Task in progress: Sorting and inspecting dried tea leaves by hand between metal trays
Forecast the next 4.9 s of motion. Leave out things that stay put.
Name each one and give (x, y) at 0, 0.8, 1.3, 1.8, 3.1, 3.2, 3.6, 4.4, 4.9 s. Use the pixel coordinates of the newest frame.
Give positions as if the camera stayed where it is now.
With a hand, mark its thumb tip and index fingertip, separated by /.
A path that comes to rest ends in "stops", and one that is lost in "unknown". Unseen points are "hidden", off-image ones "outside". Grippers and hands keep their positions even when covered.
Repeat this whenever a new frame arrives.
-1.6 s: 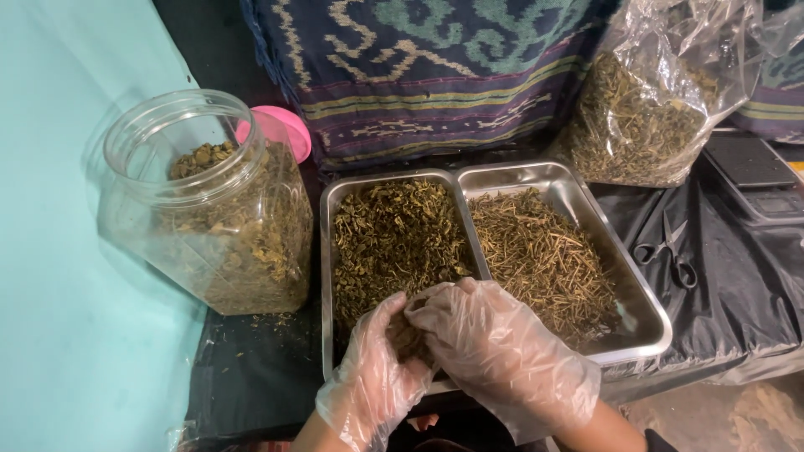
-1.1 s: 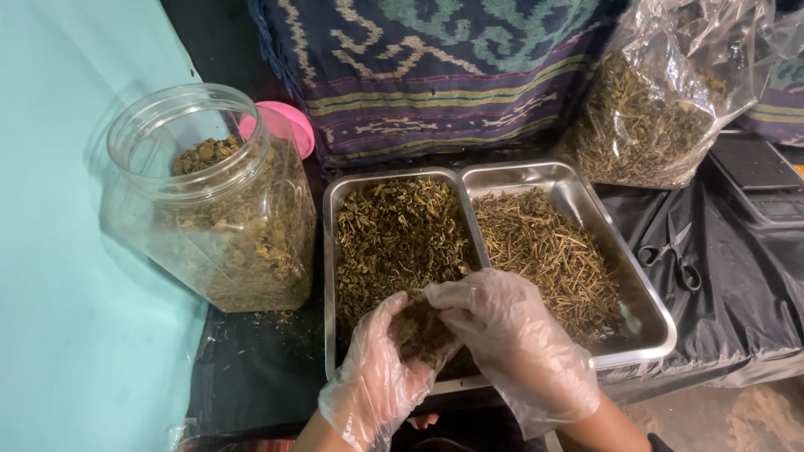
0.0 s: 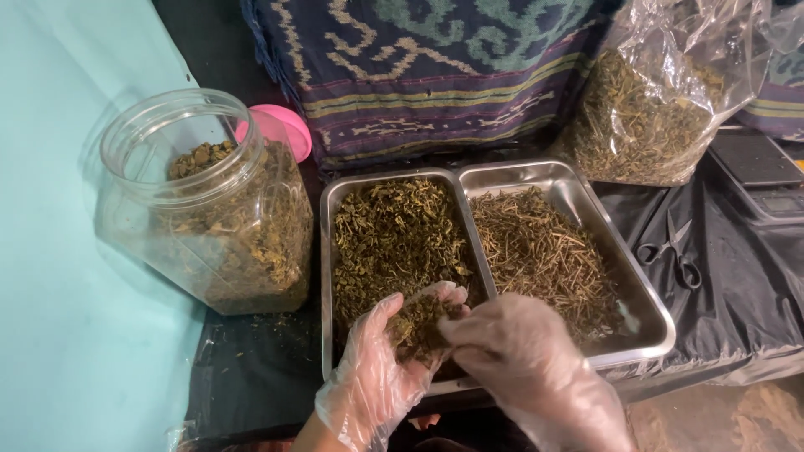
left hand: (401, 293)/(448, 288) (421, 314)/(436, 298) (411, 306)/(445, 296) (403, 293)/(448, 290) stops
right hand: (454, 344)/(442, 332) (457, 303)/(440, 278) (473, 284)/(458, 275) (508, 344)/(462, 332) (535, 287)/(545, 294) (511, 335)/(541, 319) (453, 327)/(448, 320) (466, 321)/(476, 338) (474, 324)/(468, 301)

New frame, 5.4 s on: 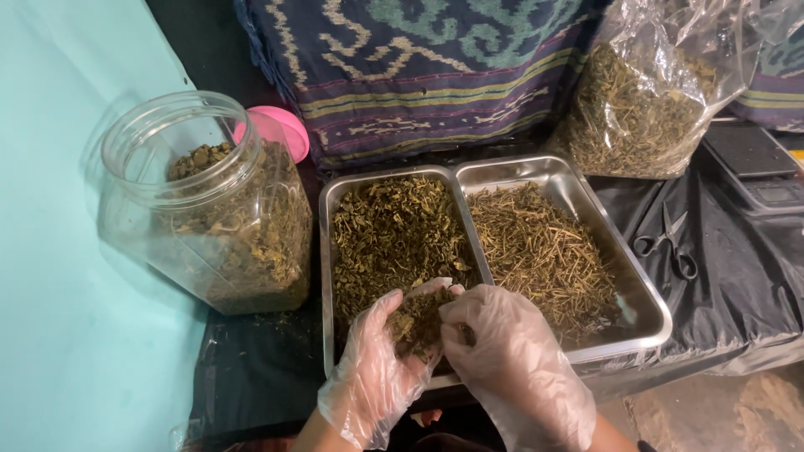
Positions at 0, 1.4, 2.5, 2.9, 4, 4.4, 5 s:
handful of dried tea leaves: (416, 321) (430, 287) (419, 298) (417, 315) (414, 328) stops
left hand: (400, 295)/(445, 284) (397, 212)/(453, 224) (391, 269)/(427, 261) (390, 285)/(431, 273) (401, 293)/(427, 291) (400, 292)/(442, 278) (400, 298)/(429, 289)
right hand: (455, 330)/(452, 332) (443, 307)/(450, 318) (458, 321)/(417, 265) (453, 307)/(455, 326) (420, 298)/(415, 300) (532, 230)/(513, 280) (430, 314)/(414, 291)

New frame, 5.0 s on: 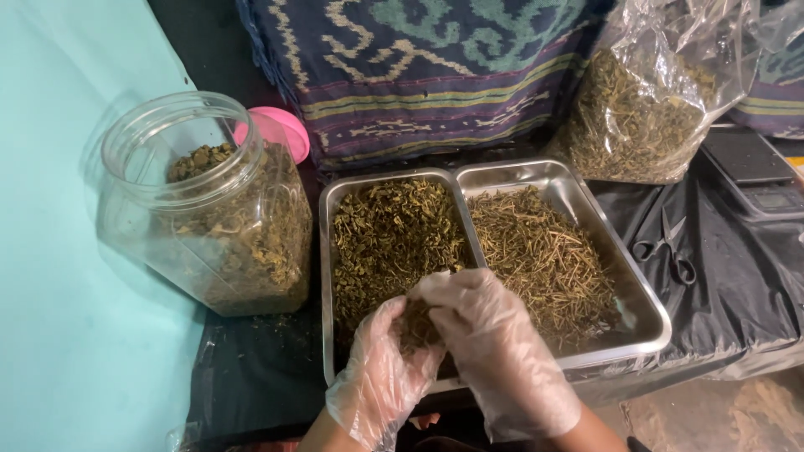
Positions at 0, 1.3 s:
right hand: (433, 313)/(417, 291) (492, 269)/(481, 265)

